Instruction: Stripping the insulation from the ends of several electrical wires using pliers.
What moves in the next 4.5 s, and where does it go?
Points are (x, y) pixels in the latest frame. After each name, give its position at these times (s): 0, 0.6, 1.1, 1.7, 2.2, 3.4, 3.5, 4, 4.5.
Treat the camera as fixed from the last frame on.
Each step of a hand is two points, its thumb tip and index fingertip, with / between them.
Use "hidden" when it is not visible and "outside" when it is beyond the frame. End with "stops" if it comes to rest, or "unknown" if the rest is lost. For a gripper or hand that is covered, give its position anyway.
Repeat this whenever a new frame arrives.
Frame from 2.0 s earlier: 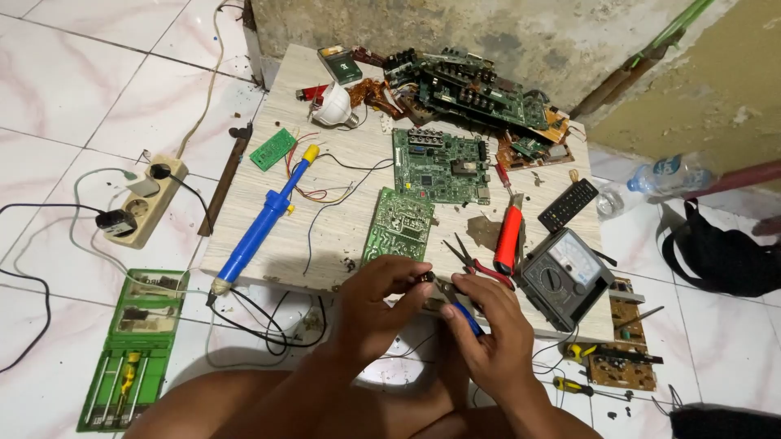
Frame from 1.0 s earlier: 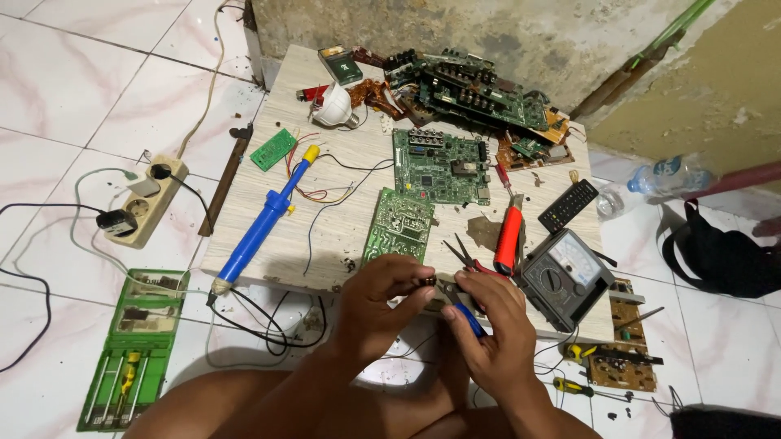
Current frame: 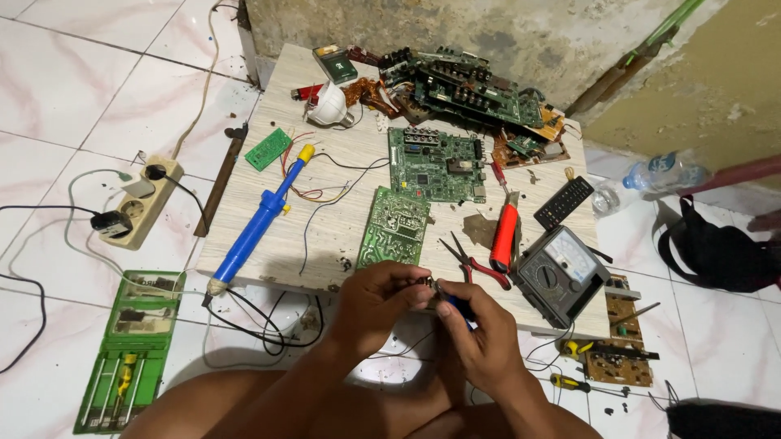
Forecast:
blue-handled cutting pliers: (454, 304) (443, 305) (455, 300) (464, 306) (477, 308) (483, 305) stops
small black electronic component: (426, 282) (426, 281) (425, 279) (427, 282) (425, 285) (441, 308) stops
left hand: (423, 295)/(425, 278) (422, 293)/(423, 275) (424, 294)/(424, 274) (424, 295)/(427, 275) (427, 302)/(430, 281) (445, 325)/(444, 306) (444, 324)/(444, 305) (443, 326)/(441, 302) (441, 327)/(435, 303)
right hand: (443, 311)/(443, 290) (448, 308)/(436, 294) (445, 313)/(447, 285) (451, 314)/(457, 283) (451, 320)/(467, 280) (463, 313)/(467, 289) (462, 314)/(468, 289) (463, 317)/(476, 289) (465, 317)/(475, 287)

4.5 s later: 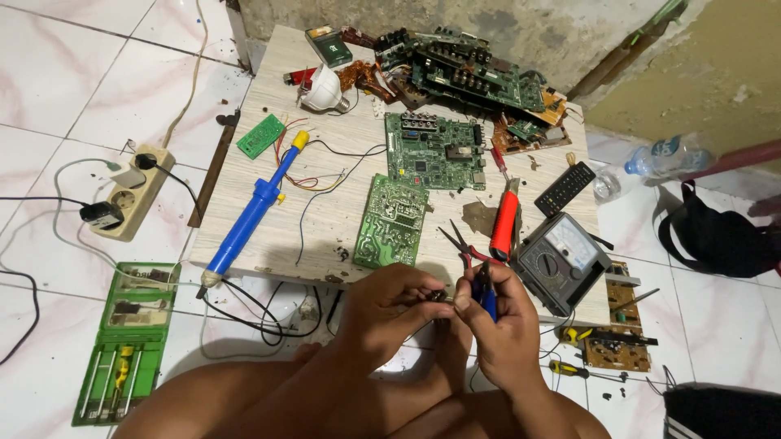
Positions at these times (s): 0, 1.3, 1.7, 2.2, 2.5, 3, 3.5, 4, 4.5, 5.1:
blue-handled cutting pliers: (486, 293) (481, 299) (479, 297) (483, 293) (488, 307) (483, 308) (467, 310) stops
left hand: (440, 316)/(434, 292) (442, 319)/(438, 295) (438, 317)/(435, 296) (442, 320)/(439, 295) (440, 320)/(437, 298) (418, 287)/(429, 273) stops
right hand: (465, 305)/(474, 275) (457, 306)/(465, 280) (455, 309)/(460, 284) (461, 308)/(471, 275) (455, 312)/(476, 284) (466, 318)/(475, 285) (449, 318)/(458, 280) stops

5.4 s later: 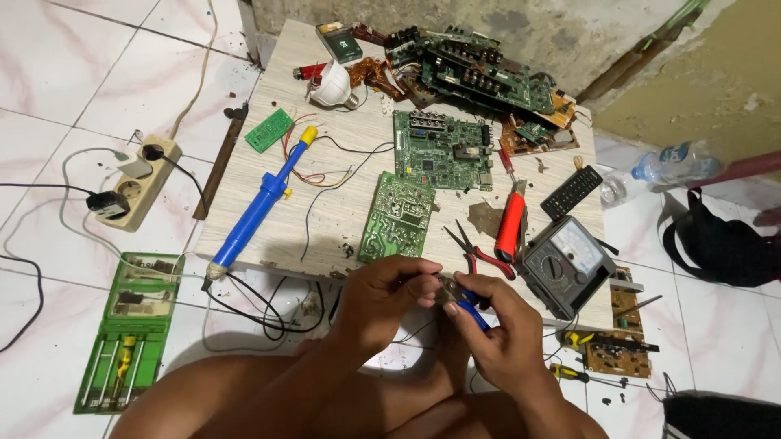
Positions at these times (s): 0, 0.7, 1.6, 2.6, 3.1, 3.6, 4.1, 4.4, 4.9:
blue-handled cutting pliers: (467, 304) (463, 302) (474, 301) (438, 318) (468, 301) (466, 301) (467, 297) (481, 282) (468, 302)
small black electronic component: (437, 279) (437, 277) (433, 287) (375, 216) (421, 259) (428, 270) (426, 270) (419, 267) (429, 276)
left hand: (431, 285)/(436, 272) (431, 284)/(434, 273) (424, 277)/(435, 298) (369, 226)/(373, 209) (416, 279)/(420, 247) (422, 289)/(426, 258) (426, 292)/(427, 264) (428, 279)/(424, 255) (429, 296)/(426, 271)
right hand: (451, 312)/(458, 281) (446, 309)/(461, 279) (457, 300)/(477, 278) (429, 330)/(426, 305) (453, 313)/(457, 277) (454, 308)/(463, 271) (453, 307)/(465, 274) (465, 288)/(473, 259) (452, 314)/(459, 278)

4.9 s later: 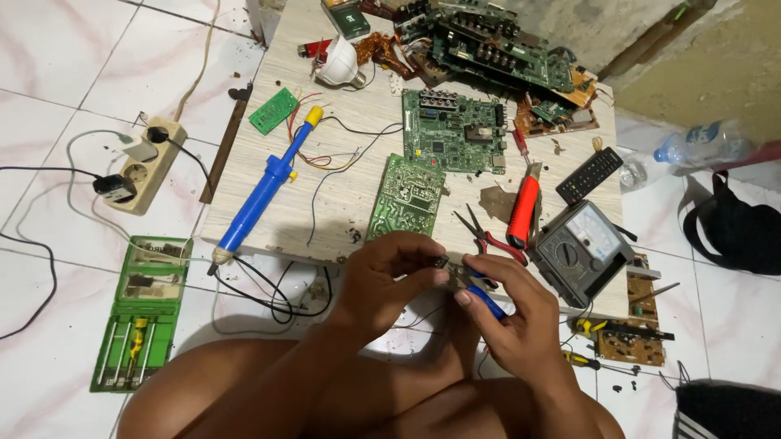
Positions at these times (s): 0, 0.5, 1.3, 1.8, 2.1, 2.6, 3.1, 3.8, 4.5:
left hand: (438, 282)/(436, 256) (439, 280)/(438, 261) (444, 281)/(438, 257) (445, 277)/(435, 257) (443, 272)/(434, 259) (439, 267)/(427, 260) (431, 261)/(433, 251) (441, 284)/(443, 264) (444, 284)/(431, 266)

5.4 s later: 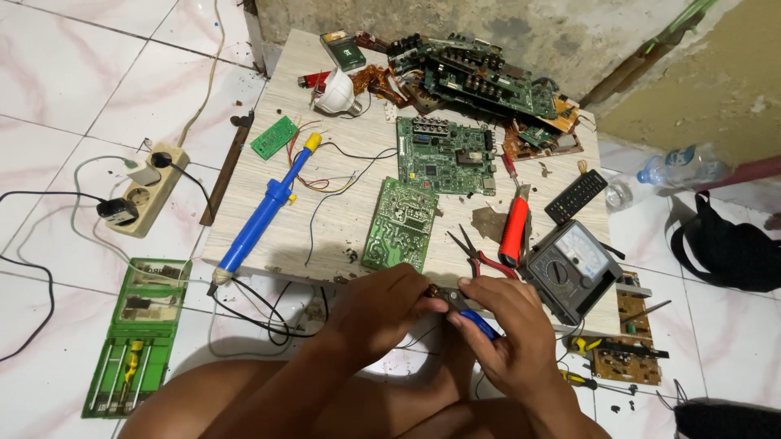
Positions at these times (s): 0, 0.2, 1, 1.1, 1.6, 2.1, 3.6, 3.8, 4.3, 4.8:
blue-handled cutting pliers: (472, 313) (471, 312) (479, 313) (479, 313) (479, 317) (480, 329) (491, 314) (485, 319) (480, 318) (475, 319)
left hand: (441, 306)/(425, 297) (439, 305)/(427, 295) (439, 304)/(430, 300) (441, 306)/(433, 295) (437, 312)/(430, 302) (434, 326)/(429, 324) (438, 306)/(444, 286) (439, 314)/(440, 282) (439, 318)/(436, 288) (435, 309)/(434, 284)
right hand: (452, 322)/(463, 290) (453, 321)/(460, 289) (456, 318)/(472, 281) (455, 319)/(471, 285) (456, 324)/(470, 288) (462, 342)/(462, 305) (475, 321)/(480, 285) (465, 326)/(474, 287) (460, 328)/(469, 292) (458, 327)/(465, 296)

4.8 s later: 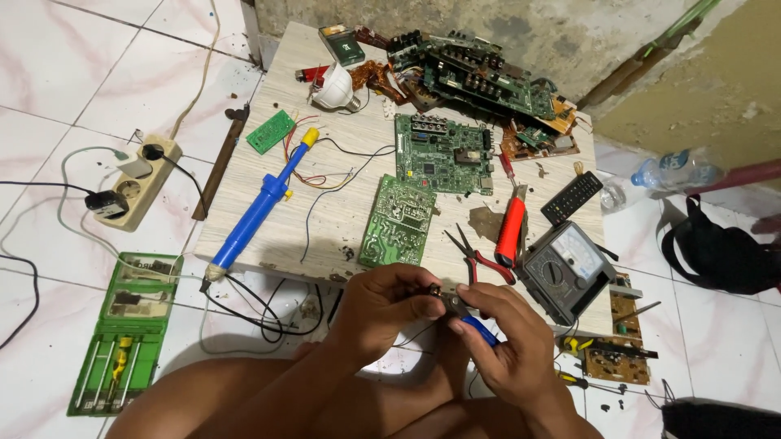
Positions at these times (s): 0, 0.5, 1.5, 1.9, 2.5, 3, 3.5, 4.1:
blue-handled cutting pliers: (472, 320) (480, 314) (476, 316) (484, 327) (490, 318) (484, 319) stops
right hand: (455, 327)/(462, 296) (461, 324)/(468, 290) (456, 327)/(469, 296) (463, 330)/(476, 300) (468, 324)/(481, 291) (466, 328)/(476, 298) (458, 322)/(467, 295) (461, 324)/(472, 292)

